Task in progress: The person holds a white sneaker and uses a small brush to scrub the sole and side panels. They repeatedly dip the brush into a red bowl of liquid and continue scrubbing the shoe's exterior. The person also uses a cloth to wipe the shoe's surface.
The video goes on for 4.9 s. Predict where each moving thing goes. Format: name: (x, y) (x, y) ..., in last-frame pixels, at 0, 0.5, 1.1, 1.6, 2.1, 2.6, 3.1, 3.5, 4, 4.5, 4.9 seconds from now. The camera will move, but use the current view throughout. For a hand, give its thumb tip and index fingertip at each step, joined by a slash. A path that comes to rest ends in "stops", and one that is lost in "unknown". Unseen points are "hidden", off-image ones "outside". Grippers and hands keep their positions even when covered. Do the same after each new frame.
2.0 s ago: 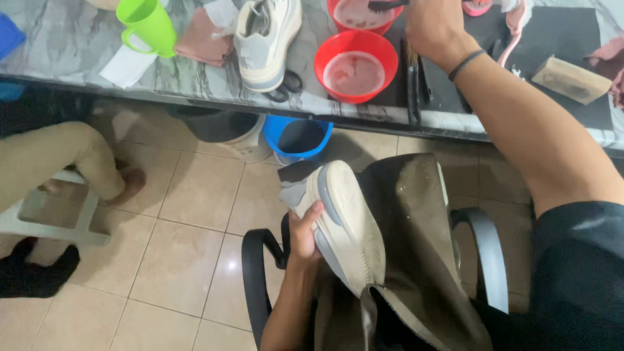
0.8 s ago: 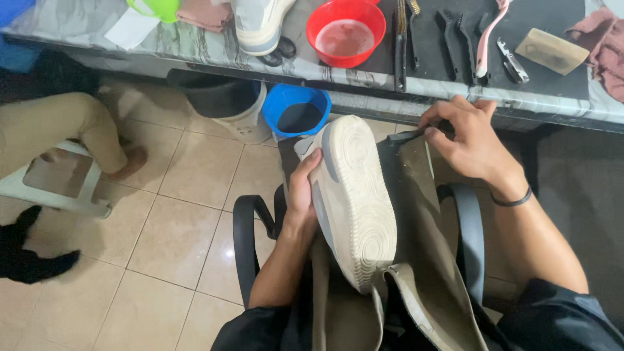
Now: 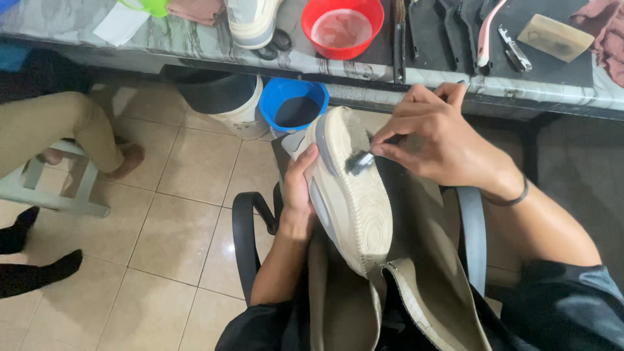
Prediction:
small black scrubbing brush: (390, 142) (407, 124) (413, 120) (389, 145) (401, 131) (413, 118) (420, 134) (425, 133) (407, 145) (402, 146) (401, 135)
left hand: (315, 152)/(332, 138) (309, 155)/(315, 133) (304, 158)/(319, 141) (310, 159)/(316, 133) (306, 158)/(336, 139) (308, 162)/(325, 150) (301, 165)/(320, 150) (300, 163)/(316, 151) (293, 160)/(312, 142) (290, 165)/(318, 136) (294, 164)/(324, 139)
right hand: (375, 160)/(376, 156) (393, 132)/(397, 132) (397, 129)/(402, 126) (373, 159)/(374, 156) (392, 152)/(391, 150) (395, 130)/(399, 128) (407, 144)/(409, 144) (408, 145)/(414, 143) (391, 155)/(395, 155) (384, 158)/(388, 158) (385, 144)/(388, 144)

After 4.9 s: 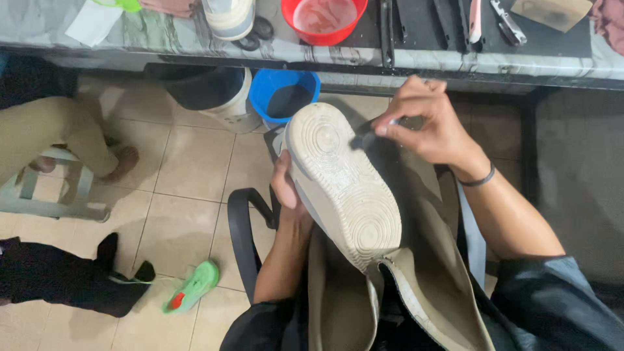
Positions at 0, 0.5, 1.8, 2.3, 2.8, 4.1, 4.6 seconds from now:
small black scrubbing brush: (390, 123) (394, 118) outside (375, 20) (383, 129) (371, 112) (400, 82)
left hand: (283, 160)/(312, 131) (287, 157)/(314, 130) (274, 160)/(295, 142) (285, 155)/(299, 142) (312, 142)/(321, 140) (314, 161)/(331, 142) (311, 158)/(324, 138)
right hand: (374, 133)/(378, 133) (377, 131)/(380, 129) outside (389, 37)/(371, 30) (371, 139)/(375, 134) (354, 129)/(357, 127) (385, 87)/(387, 92)

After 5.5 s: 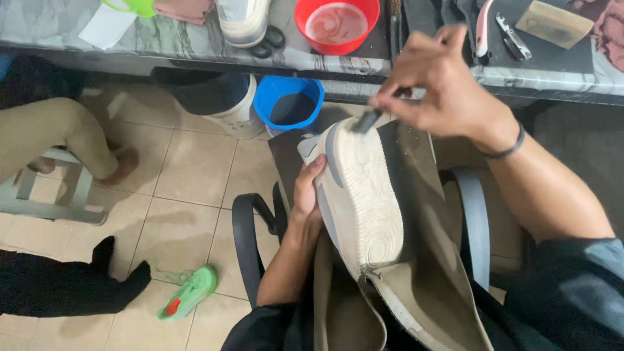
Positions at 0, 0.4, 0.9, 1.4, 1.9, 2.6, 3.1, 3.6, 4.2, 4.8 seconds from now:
white sneaker with grey trim: (358, 193) (357, 195) (358, 195) (359, 195) (353, 194) (341, 185) stops
small black scrubbing brush: (390, 98) (379, 89) (371, 106) (376, 106) (392, 135) (390, 155) (393, 149) (400, 142) (386, 156) (384, 151)
left hand: (324, 162)/(342, 146) (324, 163)/(342, 151) (326, 164)/(340, 153) (326, 163)/(339, 151) (315, 161)/(331, 145) (300, 163)/(293, 138) (301, 162)/(301, 135) (297, 160)/(304, 143) (300, 161)/(305, 132) (307, 164)/(302, 136)
right hand: (371, 111)/(384, 114) (346, 93)/(381, 101) (337, 120)/(370, 124) (343, 117)/(371, 118) (361, 142)/(390, 147) (368, 169)/(372, 162) (376, 166)/(379, 157) (382, 153)/(386, 151) (370, 173)/(372, 166) (361, 169)/(365, 160)

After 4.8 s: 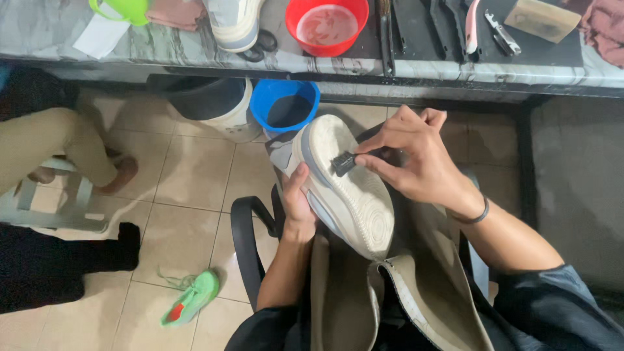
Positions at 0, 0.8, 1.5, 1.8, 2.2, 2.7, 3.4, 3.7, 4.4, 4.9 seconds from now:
white sneaker with grey trim: (340, 187) (340, 190) (351, 195) stops
small black scrubbing brush: (377, 150) (396, 119) (362, 110) (359, 107) (356, 129) (361, 96) (358, 103) (381, 99) (393, 97) (386, 138)
left hand: (303, 166)/(298, 138) (294, 163)/(301, 143) (304, 163)/(326, 145) (305, 166)/(325, 151) (306, 163)/(327, 151) (308, 166)/(329, 154) (310, 164)/(329, 152) (310, 167)/(327, 155) (313, 168)/(329, 160) (313, 166)/(334, 148)
right hand: (355, 168)/(359, 159) (376, 131)/(382, 126) (320, 138)/(359, 135) (318, 129)/(362, 128) (315, 153)/(357, 148) (324, 108)/(359, 103) (323, 121)/(352, 116) (348, 102)/(382, 110) (359, 96)/(390, 107) (350, 151)/(390, 156)

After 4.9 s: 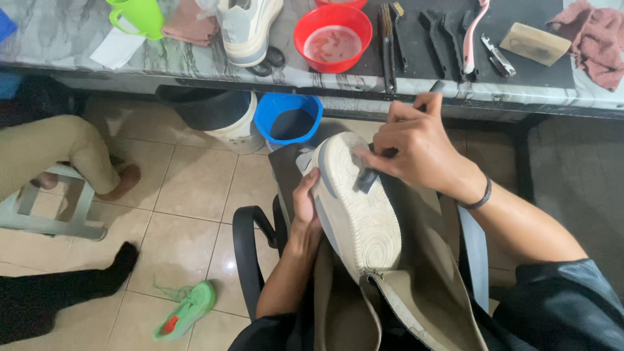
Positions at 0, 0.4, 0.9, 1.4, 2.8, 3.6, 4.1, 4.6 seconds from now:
white sneaker with grey trim: (355, 203) (354, 202) (352, 202) (351, 201) (340, 195) (341, 198) stops
small black scrubbing brush: (390, 148) (397, 136) (393, 117) (409, 120) (397, 145) (397, 141) (408, 129) (387, 139)
left hand: (317, 174)/(338, 157) (313, 173)/(336, 155) (311, 175)/(330, 163) (310, 180)/(324, 161) (319, 186)/(306, 150) (322, 193)/(305, 155) (323, 190)/(308, 154) (325, 190)/(318, 152)
right hand: (355, 160)/(393, 166) (362, 141)/(392, 149) (357, 117)/(388, 127) (377, 119)/(404, 124) (373, 164)/(384, 153) (373, 157)/(384, 152) (382, 141)/(393, 137) (360, 156)/(372, 148)

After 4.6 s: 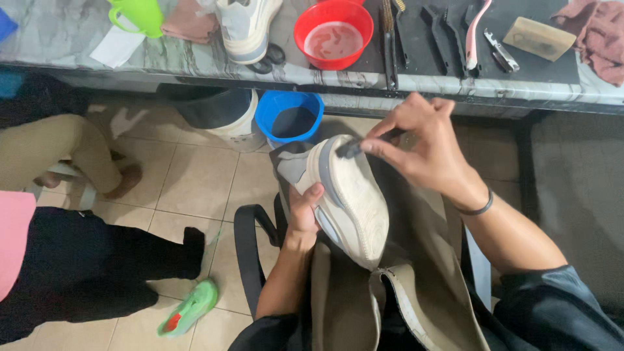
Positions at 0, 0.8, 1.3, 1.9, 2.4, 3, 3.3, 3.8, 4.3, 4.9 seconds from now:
white sneaker with grey trim: (343, 199) (339, 191) (344, 192) (344, 194) (345, 196) (345, 194) (345, 193) (336, 189) stops
small black scrubbing brush: (386, 136) (400, 121) (390, 154) (406, 115) (378, 137) (387, 131) (384, 135) (395, 129) (377, 144) (377, 140)
left hand: (324, 188)/(317, 150) (325, 180)/(309, 148) (327, 177)/(313, 144) (327, 183)/(312, 152) (324, 185)/(325, 155) (324, 181)/(324, 154) (323, 181)/(327, 150) (309, 169)/(302, 141) (316, 168)/(304, 144) (319, 165)/(304, 145)
right hand: (359, 153)/(371, 145) (375, 138)/(385, 131) (368, 177)/(375, 161) (382, 129)/(397, 118) (357, 161)/(365, 151) (365, 155)/(372, 144) (363, 162)/(370, 153) (370, 151)/(380, 142) (359, 167)/(362, 153) (359, 160)/(367, 148)

